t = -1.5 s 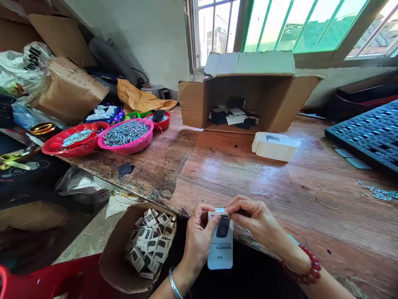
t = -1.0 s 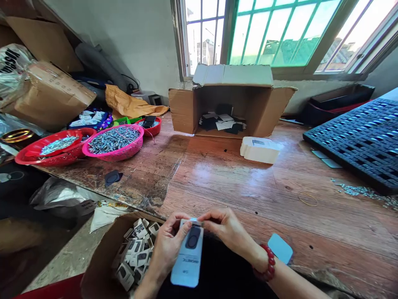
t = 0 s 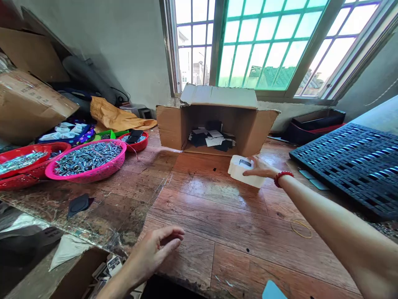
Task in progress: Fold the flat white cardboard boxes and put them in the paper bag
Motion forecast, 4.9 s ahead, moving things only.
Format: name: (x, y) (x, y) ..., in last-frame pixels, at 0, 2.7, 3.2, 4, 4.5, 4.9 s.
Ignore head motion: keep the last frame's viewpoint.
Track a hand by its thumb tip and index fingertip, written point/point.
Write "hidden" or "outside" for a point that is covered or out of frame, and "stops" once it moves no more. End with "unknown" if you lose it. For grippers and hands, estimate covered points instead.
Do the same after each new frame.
thick stack of flat white boxes: (246, 170) (225, 200) (224, 203) (250, 190) (251, 194) (251, 194)
thin stack of flat white boxes: hidden hidden hidden hidden (222, 211) (197, 222)
left hand: (181, 241)/(186, 237) (236, 221)/(241, 210) (205, 202)/(209, 200) (247, 193)/(244, 183) (219, 204)/(218, 197) (196, 218)/(198, 204)
right hand: (243, 174)/(243, 162) (217, 182)/(218, 183) (230, 179)/(230, 192) (251, 187)/(253, 181) (225, 207)/(225, 196) (211, 229)/(208, 216)

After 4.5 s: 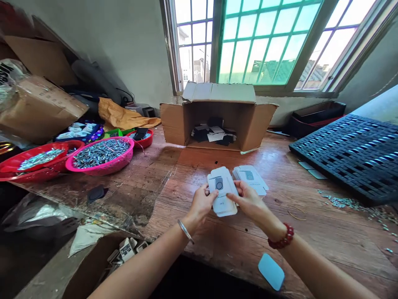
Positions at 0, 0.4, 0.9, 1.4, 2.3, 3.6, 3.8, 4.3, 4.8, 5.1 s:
thin stack of flat white boxes: (222, 192) (198, 203) (197, 204) (198, 206) (194, 207) stops
white printed cardboard box: hidden hidden hidden hidden (200, 215) (196, 251) (195, 235) (197, 225) (201, 236) (202, 242)
left hand: (220, 190)/(219, 185) (200, 204)/(201, 192) (200, 204)/(199, 193) (199, 206)/(197, 197) (196, 210)/(198, 205) (198, 240)/(209, 234) (191, 224)/(199, 225) (194, 222)/(180, 207) (195, 229)/(190, 206) (201, 232)/(192, 211)
right hand: (226, 193)/(226, 184) (214, 212)/(211, 202) (214, 214)/(209, 204) (215, 214)/(208, 200) (202, 204)/(208, 202) (199, 227)/(205, 233) (196, 226)/(202, 207) (198, 227)/(198, 222) (206, 225)/(209, 206) (209, 223)/(208, 213)

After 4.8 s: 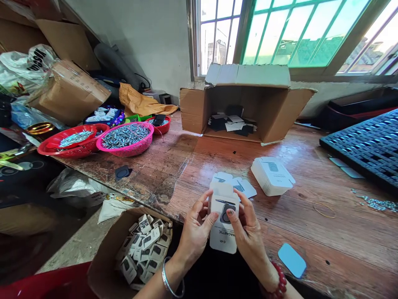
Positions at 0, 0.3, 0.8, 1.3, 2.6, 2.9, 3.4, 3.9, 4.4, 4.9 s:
white printed cardboard box: (224, 218) (225, 224) (220, 243) (216, 245) (212, 267) (207, 280) outside outside outside outside
left hand: (219, 211)/(212, 190) (225, 215)/(214, 195) (212, 213)/(210, 220) (215, 213)/(211, 218) (218, 246)/(206, 223) (215, 259)/(204, 233) (192, 286)/(190, 262) outside (174, 295)/(173, 284) outside
right hand: (229, 209)/(232, 192) (233, 207)/(231, 198) (221, 210)/(221, 222) (224, 212)/(224, 225) (215, 233)/(213, 230) (213, 244)/(210, 243) (194, 280)/(190, 258) outside (176, 290)/(176, 293) outside

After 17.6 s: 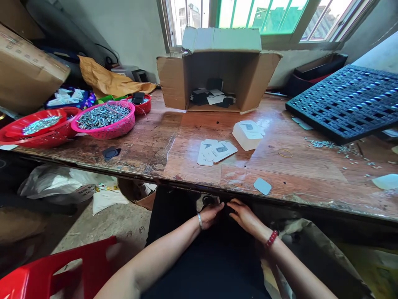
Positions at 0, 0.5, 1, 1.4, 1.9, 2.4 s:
black square magnetic pad: hidden hidden (274, 207) (219, 173) (222, 170) (227, 184)
right hand: (232, 213)/(222, 206) (234, 211)/(230, 213) (267, 204)/(271, 208) (227, 166)/(235, 158) (226, 165)/(227, 173) (230, 179)/(230, 183)

